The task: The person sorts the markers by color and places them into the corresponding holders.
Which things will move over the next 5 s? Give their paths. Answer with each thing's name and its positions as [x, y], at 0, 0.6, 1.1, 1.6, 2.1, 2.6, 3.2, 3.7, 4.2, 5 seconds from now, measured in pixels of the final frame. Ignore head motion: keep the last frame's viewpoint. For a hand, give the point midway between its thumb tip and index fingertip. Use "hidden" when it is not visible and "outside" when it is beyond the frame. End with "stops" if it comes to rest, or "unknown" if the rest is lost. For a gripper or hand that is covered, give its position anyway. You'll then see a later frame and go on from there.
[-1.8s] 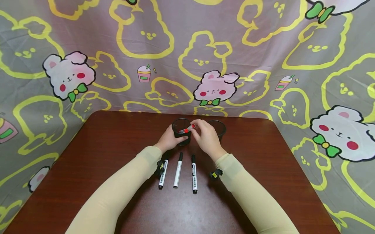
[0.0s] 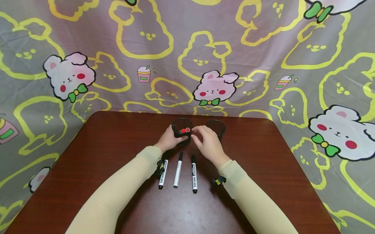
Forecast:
left hand: [183, 132] [182, 131] [182, 131] [182, 131] [182, 131] [182, 131] [182, 131] [174, 134] [168, 135] [165, 136]
right hand: [191, 133] [202, 138] [204, 145] [199, 155] [198, 160] [199, 164] [199, 164] [202, 162] [205, 160] [208, 157]

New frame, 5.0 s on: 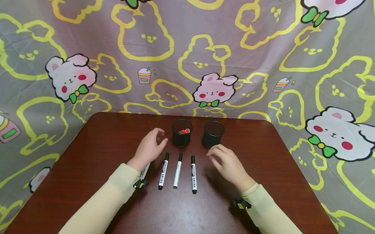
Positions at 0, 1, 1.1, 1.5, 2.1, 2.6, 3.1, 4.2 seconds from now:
left hand: [165, 136] [164, 143] [165, 144] [167, 148] [167, 153] [166, 158] stops
right hand: [208, 157] [218, 149] [220, 146] [227, 137] [226, 131] [221, 132] [219, 133] [215, 134]

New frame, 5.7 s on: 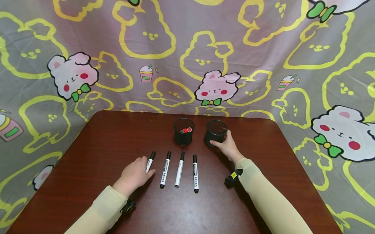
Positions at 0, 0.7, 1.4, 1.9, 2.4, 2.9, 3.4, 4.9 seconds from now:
black-capped white marker: [148, 167] [148, 168] [147, 168] [146, 163] [147, 160] [147, 158] [148, 155] [179, 126]
left hand: [149, 169] [146, 176] [144, 180] [141, 171] [141, 165] [140, 164] [140, 158] [170, 130]

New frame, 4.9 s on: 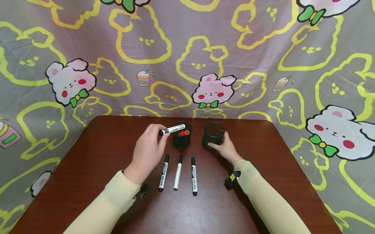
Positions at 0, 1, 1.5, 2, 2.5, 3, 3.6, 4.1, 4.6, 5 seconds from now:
black-capped white marker: [175, 129] [202, 127] [206, 129] [208, 131] [210, 132] [211, 133] stops
left hand: [167, 132] [194, 128] [199, 128] [203, 129] [207, 130] [207, 130] [209, 132] stops

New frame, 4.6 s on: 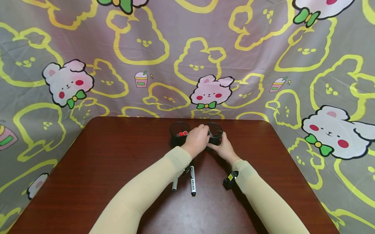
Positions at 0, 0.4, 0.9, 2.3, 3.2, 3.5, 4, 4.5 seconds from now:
black-capped white marker: [161, 182] [161, 182] [161, 182] [161, 182] [161, 182] [161, 182] [166, 176] [166, 174]
left hand: [208, 134] [208, 135] [202, 136] [164, 169] [159, 183] [160, 184] [160, 188] [157, 186]

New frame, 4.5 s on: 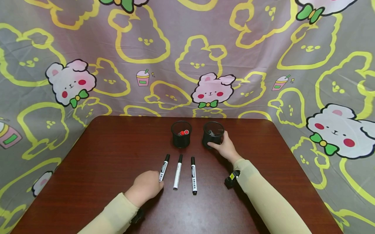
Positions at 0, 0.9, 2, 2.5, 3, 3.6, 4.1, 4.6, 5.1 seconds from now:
black-capped white marker: [163, 171] [160, 166] [160, 160] [159, 158] [161, 149] [167, 142] [169, 140] [171, 141] [172, 142]
left hand: [158, 185] [153, 175] [150, 164] [150, 159] [152, 152] [157, 145] [160, 144] stops

